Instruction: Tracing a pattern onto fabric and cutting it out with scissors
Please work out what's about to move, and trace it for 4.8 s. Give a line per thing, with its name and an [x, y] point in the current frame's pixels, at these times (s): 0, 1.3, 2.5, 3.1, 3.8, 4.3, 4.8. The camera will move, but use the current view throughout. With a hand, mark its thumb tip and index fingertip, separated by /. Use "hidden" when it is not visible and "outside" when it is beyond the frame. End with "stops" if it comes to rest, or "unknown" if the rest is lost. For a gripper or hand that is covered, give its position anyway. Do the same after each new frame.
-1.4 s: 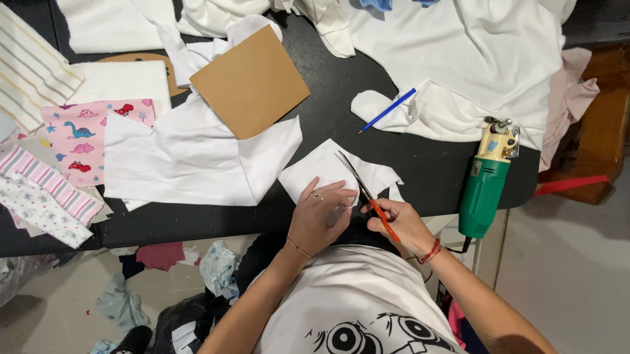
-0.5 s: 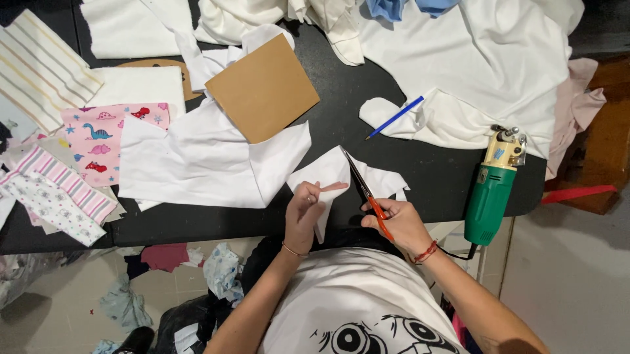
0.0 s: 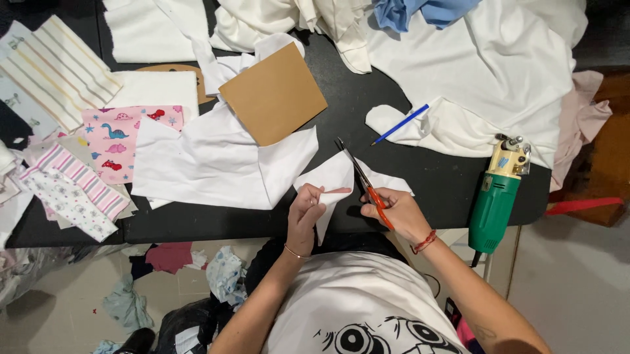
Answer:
red-handled scissors: [368, 189] [379, 175] stops
small white fabric square: [328, 177] [191, 206] [7, 83] [58, 77] outside [9, 77] hidden
stack of striped and printed fabric pieces: [54, 75] [54, 75] [54, 75] [54, 75] [58, 88] [61, 98] outside
left hand: [327, 201]/[322, 204] [143, 213]/[156, 202] outside outside outside [14, 89]/[30, 95] outside
right hand: [358, 207]/[366, 202] [203, 226]/[230, 220] outside [62, 77]/[94, 46] outside [1, 71]/[25, 67] outside

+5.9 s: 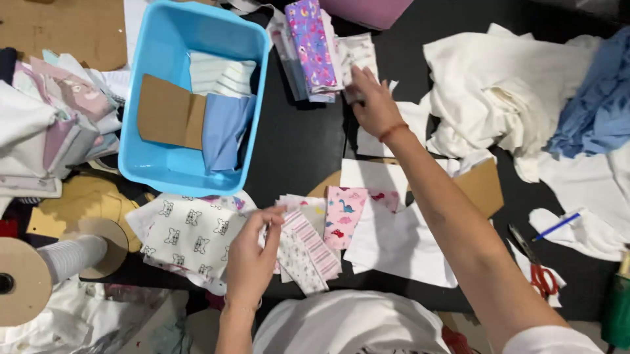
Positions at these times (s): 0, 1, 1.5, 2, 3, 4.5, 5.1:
stack of striped and printed fabric pieces: [356, 61] [370, 75] stops
large irregular white fabric piece: [404, 241] [435, 246] [513, 264] [418, 256] [418, 256] [458, 221] [452, 206]
square brown cardboard template: [479, 187] [479, 187] [479, 187] [479, 187] [513, 194] [605, 248] [605, 248]
blue ballpoint pen: [556, 226] [556, 226] [556, 226] [556, 226] [560, 199] [580, 193] [584, 182]
left hand: [275, 224]/[281, 226] [396, 262]/[375, 271] [447, 301]/[423, 243] [396, 294]/[374, 280] [498, 305]/[502, 272] [436, 217]/[432, 200] [436, 186]/[423, 157]
right hand: [361, 105]/[353, 70] [462, 259]/[472, 243] [620, 304]/outside [568, 248]/[572, 252] [533, 198]/[543, 203] [550, 189]/[553, 189] [546, 192]/[556, 183]

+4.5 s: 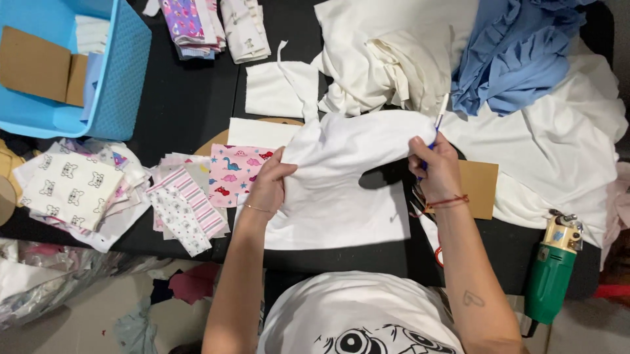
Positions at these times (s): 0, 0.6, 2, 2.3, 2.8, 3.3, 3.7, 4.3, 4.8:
large irregular white fabric piece: [335, 177] [334, 164] [331, 206] [335, 207] [340, 205] [374, 235] [367, 206] [357, 212] [350, 210]
blue ballpoint pen: [434, 136] [443, 126] [375, 152] [366, 162] [379, 156] [393, 184] [457, 173] [400, 264] [394, 181]
left hand: [295, 166]/[296, 151] [297, 135]/[293, 110] [293, 181]/[284, 169] [297, 196]/[290, 190] [294, 204]/[290, 199] [362, 206]/[369, 176] [314, 175]/[330, 167] [313, 243]/[324, 244] [314, 208]/[307, 193]
right hand: [411, 135]/[417, 136] [414, 142]/[423, 132] [364, 176]/[371, 157] [363, 182]/[367, 172] [363, 177]/[365, 170] [367, 210]/[376, 183] [430, 186]/[433, 172] [407, 266]/[395, 261] [391, 195]/[394, 179]

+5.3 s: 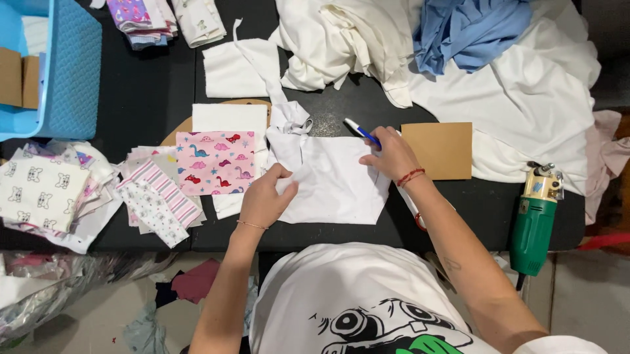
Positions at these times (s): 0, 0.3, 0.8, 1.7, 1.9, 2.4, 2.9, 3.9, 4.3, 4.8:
large irregular white fabric piece: [328, 180] [330, 181] [321, 174] [320, 173] [320, 173] [320, 173] [299, 180] [327, 178] [320, 156] [332, 177]
square brown cardboard template: [437, 150] [437, 150] [437, 150] [489, 115] [410, 142] [335, 186] [346, 178] [434, 123] stops
blue ballpoint pen: [364, 134] [361, 140] [403, 143] [548, 146] [475, 145] [372, 168] [392, 166] [377, 204] [408, 139] [399, 223]
left hand: [298, 185]/[289, 181] [299, 185]/[289, 180] [364, 205]/[371, 187] [326, 216]/[318, 194] [342, 222]/[342, 193] [273, 218]/[273, 210] [269, 204]/[260, 205] [273, 207]/[261, 204] [250, 139]/[237, 120] [266, 206]/[261, 195]
right hand: [363, 163]/[370, 145] [366, 154]/[370, 146] [393, 151]/[390, 151] [530, 139]/[541, 148] [444, 144]/[461, 137] [362, 182]/[365, 160] [379, 173]/[386, 157] [366, 220]/[373, 215] [383, 151]/[398, 146] [391, 222]/[384, 218]

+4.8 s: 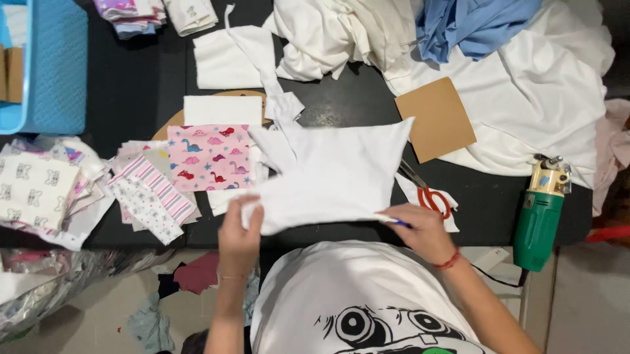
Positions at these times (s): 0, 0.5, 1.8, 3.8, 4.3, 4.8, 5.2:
large irregular white fabric piece: [325, 175] [334, 181] [330, 166] [254, 230] stops
square brown cardboard template: [436, 119] [436, 119] [436, 119] [436, 119] [436, 119] [398, 113] [415, 133]
blue ballpoint pen: [396, 222] [387, 155] [394, 148] hidden hidden [445, 129] [469, 149]
left hand: [257, 206]/[252, 194] [308, 168]/[313, 156] [313, 167]/[309, 158] unknown
right hand: [387, 221]/[380, 217] [377, 159]/[372, 144] [379, 162]/[382, 157] unknown

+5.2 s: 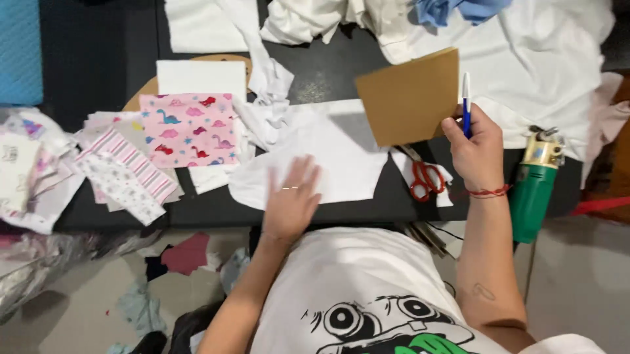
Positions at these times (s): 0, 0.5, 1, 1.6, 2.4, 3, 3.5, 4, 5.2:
square brown cardboard template: [409, 98] [320, 175] [319, 174] [322, 172] [321, 173] [321, 173] [321, 173] [321, 173] [330, 119]
blue ballpoint pen: [466, 113] [334, 133] [342, 134] [346, 128] [312, 146] [293, 118] [326, 136] [398, 142] [459, 152]
left hand: [321, 195]/[324, 170] [273, 197]/[263, 174] [311, 203]/[296, 180] [322, 200]/[321, 185] [331, 200]/[335, 191] [328, 200]/[332, 188] [328, 200]/[338, 185] [331, 204]/[343, 179] [305, 139]/[329, 114]
right hand: [441, 121]/[444, 120] [337, 145]/[340, 144] [337, 150]/[339, 143] [342, 149]/[345, 142] [298, 162]/[298, 160] [280, 143]/[280, 138] [310, 142]/[306, 133] [379, 141]/[376, 136] [445, 171]/[459, 167]

